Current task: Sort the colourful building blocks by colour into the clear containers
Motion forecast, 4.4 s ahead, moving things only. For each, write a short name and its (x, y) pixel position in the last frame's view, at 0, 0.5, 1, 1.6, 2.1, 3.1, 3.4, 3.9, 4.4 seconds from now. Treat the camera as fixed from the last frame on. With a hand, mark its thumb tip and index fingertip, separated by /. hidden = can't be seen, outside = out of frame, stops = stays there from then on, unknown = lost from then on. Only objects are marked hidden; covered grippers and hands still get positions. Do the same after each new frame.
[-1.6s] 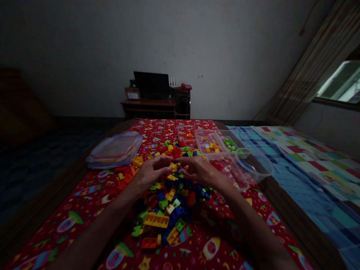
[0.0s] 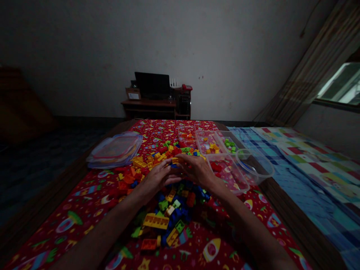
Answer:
pile of colourful blocks: (170, 188) (170, 188) (170, 179) (169, 183) (166, 184) (166, 187) (164, 186) (167, 180) (169, 182)
small yellow block: (175, 160) (216, 143) hidden hidden hidden hidden hidden hidden hidden
left hand: (176, 167)/(179, 161) (180, 176)/(183, 178) (170, 258)/(192, 229) (179, 190)/(187, 183) (138, 192)/(141, 172) outside (184, 251)/(200, 251) (185, 179)/(190, 175) (163, 167)/(162, 165)
right hand: (179, 166)/(175, 159) (213, 145)/(213, 139) (213, 142)/(207, 140) (194, 155)/(190, 157) (189, 165)/(186, 166) (193, 164)/(187, 162) (191, 165)/(187, 165) (193, 164)/(187, 159) (194, 165)/(188, 162)

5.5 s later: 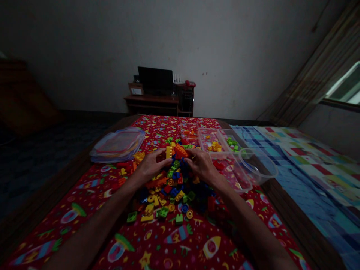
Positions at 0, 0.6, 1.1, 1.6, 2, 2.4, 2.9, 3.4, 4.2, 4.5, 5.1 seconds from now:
long yellow block: hidden (165, 154) (166, 161) (202, 134) (212, 143) hidden hidden hidden hidden hidden hidden
long orange block: (181, 151) (194, 132) (187, 134) (187, 134) (187, 134) (187, 134) (187, 134) hidden hidden hidden hidden
long orange block: (157, 182) (157, 182) (157, 182) (157, 182) (160, 181) (166, 171) (169, 166) (186, 137) (187, 134) stops
orange rectangular block: hidden hidden hidden hidden hidden hidden hidden hidden (152, 166) (160, 161) (170, 168)
right hand: (187, 159)/(184, 154) (198, 137)/(199, 140) (174, 156)/(172, 155) (206, 139)/(205, 139) (188, 158)/(185, 160) (173, 177)/(166, 170) (178, 170)/(179, 169) (190, 139)/(191, 143) (178, 171)/(172, 166) (181, 171)/(175, 166) (171, 178)/(170, 165)

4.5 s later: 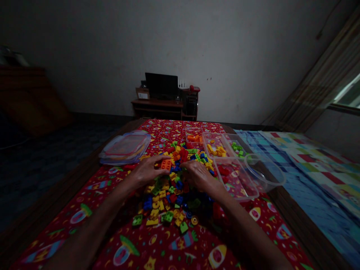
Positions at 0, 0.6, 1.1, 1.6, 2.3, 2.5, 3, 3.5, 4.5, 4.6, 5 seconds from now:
orange rectangular block: (166, 164) (176, 172) (192, 139) hidden hidden hidden hidden hidden hidden hidden hidden
small green block: hidden hidden hidden hidden (181, 174) (182, 172) (219, 143) (234, 144) hidden hidden hidden
long green block: hidden hidden hidden hidden hidden hidden hidden (168, 178) (178, 171) (178, 171) (185, 163)
left hand: (170, 171)/(170, 159) (175, 162)/(177, 159) (173, 166)/(177, 165) (176, 178)/(180, 172) (177, 172)/(178, 168) (178, 171)/(178, 163) (178, 170)/(179, 170) (165, 181)/(174, 174) (179, 174)/(177, 168) (179, 174)/(177, 169) (160, 184)/(162, 180)
right hand: (186, 175)/(181, 170) (177, 181)/(176, 169) (195, 137)/(196, 130) (189, 174)/(186, 171) (188, 179)/(182, 171) (184, 180)/(180, 175) (220, 147)/(219, 146) (234, 140)/(234, 137) (184, 178)/(188, 180) (184, 179)/(189, 181) (191, 169)/(195, 173)

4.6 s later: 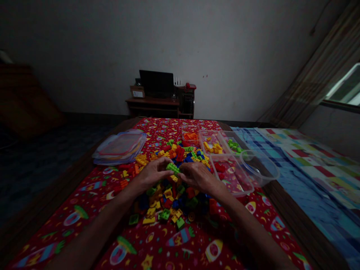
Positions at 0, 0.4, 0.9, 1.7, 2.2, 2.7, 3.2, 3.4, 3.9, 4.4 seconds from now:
pile of colourful blocks: (171, 185) (171, 185) (171, 185) (171, 185) (171, 185) (171, 185) (171, 185) (171, 185) (170, 177) (169, 176)
long green block: (173, 169) (181, 161) (190, 153) (250, 145) (246, 146) (242, 145) (236, 145) (236, 145) hidden hidden
small green block: hidden hidden hidden hidden hidden hidden hidden (179, 168) (231, 142) hidden
left hand: (175, 172)/(173, 167) (156, 183)/(158, 178) (159, 176)/(163, 172) (166, 177)/(170, 172) (166, 177)/(170, 172) (166, 176)/(171, 169) (175, 172)/(174, 160) (178, 171)/(178, 163) (199, 213)/(208, 201) (198, 205)/(205, 198)
right hand: (180, 176)/(185, 179) (187, 166)/(191, 171) (196, 159)/(198, 164) (253, 150)/(253, 156) (249, 149)/(249, 154) (227, 143)/(226, 149) (183, 175)/(177, 168) (184, 173)/(182, 172) (231, 135)/(231, 132) (205, 165)/(202, 164)

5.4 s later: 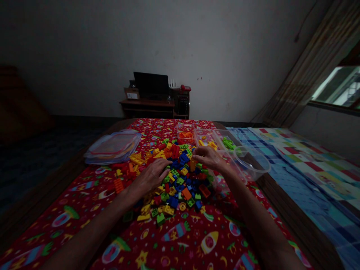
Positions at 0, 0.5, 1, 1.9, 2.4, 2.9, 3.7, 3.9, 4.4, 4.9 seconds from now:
small yellow block: (194, 152) (201, 145) (215, 138) hidden hidden hidden hidden hidden hidden hidden
blue block: hidden hidden hidden (182, 160) (188, 156) (250, 152) hidden hidden hidden hidden
right hand: (193, 157)/(194, 160) (202, 149)/(203, 152) (215, 141)/(213, 139) (190, 164)/(183, 163) (191, 160)/(186, 152) (252, 147)/(250, 148) (185, 172)/(180, 169) (186, 172)/(182, 168) (185, 170)/(181, 168) (185, 167)/(182, 158)

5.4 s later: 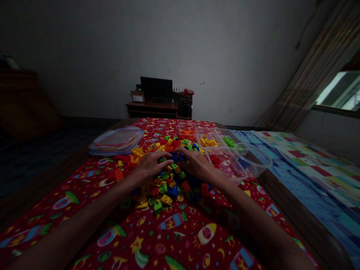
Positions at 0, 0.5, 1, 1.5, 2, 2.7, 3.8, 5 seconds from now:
pile of colourful blocks: (168, 175) (166, 166) (166, 167) (163, 173) (164, 173) (168, 177) stops
small blue block: (176, 157) (235, 131) hidden hidden hidden hidden hidden hidden
red block: hidden hidden hidden hidden hidden hidden (217, 151) (220, 159)
left hand: (173, 160)/(172, 159) (192, 192)/(199, 183) (189, 189)/(195, 186) (142, 150)/(142, 150) (150, 155)/(145, 161) (176, 165)/(174, 148) (168, 159)/(170, 154) (175, 159)/(174, 155)
right hand: (180, 163)/(175, 155) (231, 136)/(231, 132) (220, 142)/(217, 140) (199, 155)/(200, 161) (198, 158)/(199, 162) (182, 163)/(174, 157) (226, 148)/(222, 149) (185, 160)/(182, 158)

